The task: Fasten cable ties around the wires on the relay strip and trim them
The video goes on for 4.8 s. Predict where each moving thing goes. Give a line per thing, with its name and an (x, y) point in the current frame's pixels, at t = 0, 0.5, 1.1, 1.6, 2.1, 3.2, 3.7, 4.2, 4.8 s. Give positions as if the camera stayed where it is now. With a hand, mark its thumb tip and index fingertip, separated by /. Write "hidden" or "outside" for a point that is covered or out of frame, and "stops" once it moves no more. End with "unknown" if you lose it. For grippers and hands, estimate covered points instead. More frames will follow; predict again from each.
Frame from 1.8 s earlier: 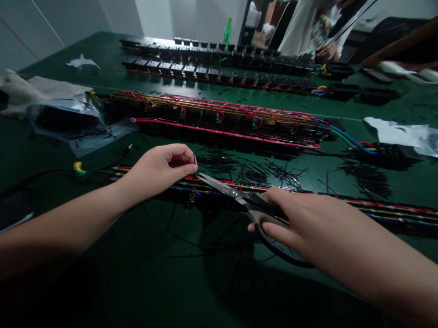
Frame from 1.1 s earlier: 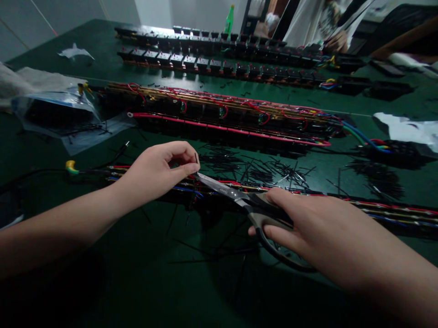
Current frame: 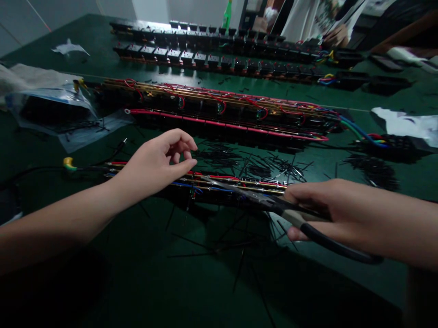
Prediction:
large scissors with black and grey handles: (284, 210) (276, 228) (266, 221) (264, 219) (264, 218) (327, 206) hidden hidden (303, 201)
left hand: (196, 162)/(194, 152) (190, 182)/(204, 172) (190, 194)/(207, 177) (190, 194)/(206, 178) (190, 194)/(207, 180) (239, 163)/(234, 165) (244, 173)/(239, 172) (244, 170)/(238, 171) (244, 165)/(237, 166)
right hand: (281, 228)/(287, 227) (268, 239)/(283, 242) (260, 234)/(271, 244) (258, 232)/(271, 242) (256, 233)/(281, 238) (325, 217)/(327, 218) unknown

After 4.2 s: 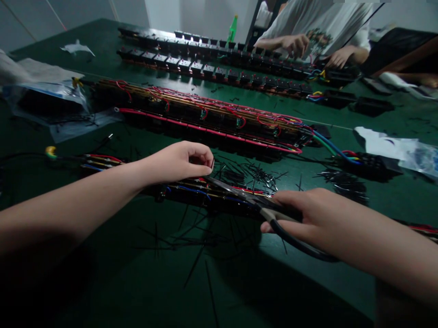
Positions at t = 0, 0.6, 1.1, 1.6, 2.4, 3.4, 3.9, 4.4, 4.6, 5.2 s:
large scissors with black and grey handles: hidden (264, 205) (297, 203) (287, 211) (271, 224) (348, 220) (337, 220) (327, 220) (324, 220) (346, 223)
left hand: (212, 171)/(209, 172) (212, 166)/(208, 167) (208, 171)/(206, 170) (202, 213)/(177, 218) (192, 211)/(180, 223) (242, 186)/(232, 188) (258, 180)/(249, 183) (259, 181)/(250, 183) (259, 180)/(250, 183) (258, 174)/(247, 176)

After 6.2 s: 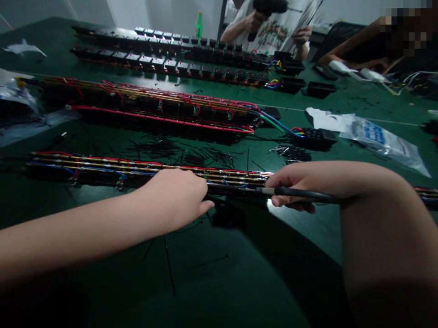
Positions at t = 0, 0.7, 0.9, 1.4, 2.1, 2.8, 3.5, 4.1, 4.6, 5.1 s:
large scissors with black and grey handles: (268, 191) (300, 186) (329, 173) (322, 192) (327, 186) (312, 186) (311, 185) (333, 183) (325, 196) (318, 194)
left hand: (213, 200)/(192, 204) (207, 206)/(188, 209) (222, 187)/(204, 190) (250, 164)/(246, 166) (253, 162)/(248, 166) (253, 162)/(248, 165) (254, 162)/(248, 165) (248, 155)/(241, 161) (254, 198)/(225, 197) (252, 204)/(230, 209)
right hand: (267, 205)/(280, 207) (294, 200)/(297, 199) (323, 191)/(329, 194) (326, 209)/(309, 202) (321, 200)/(323, 200) (309, 199)/(306, 195) (311, 202)/(308, 194) (324, 201)/(330, 198) (323, 187)/(330, 194) (318, 205)/(329, 210)

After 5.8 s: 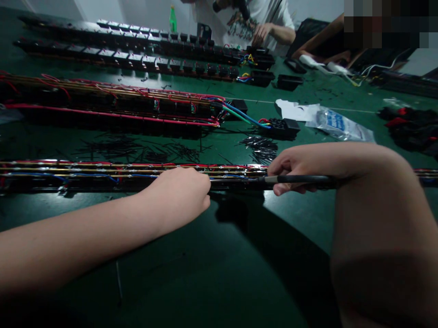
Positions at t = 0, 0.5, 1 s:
large scissors with black and grey handles: (270, 179) (266, 197) (211, 203)
left hand: (206, 193)/(195, 204) (202, 202)/(190, 206) (150, 186)/(151, 167)
right hand: (269, 192)/(279, 193) (266, 212)/(279, 210) (225, 211)/(220, 203)

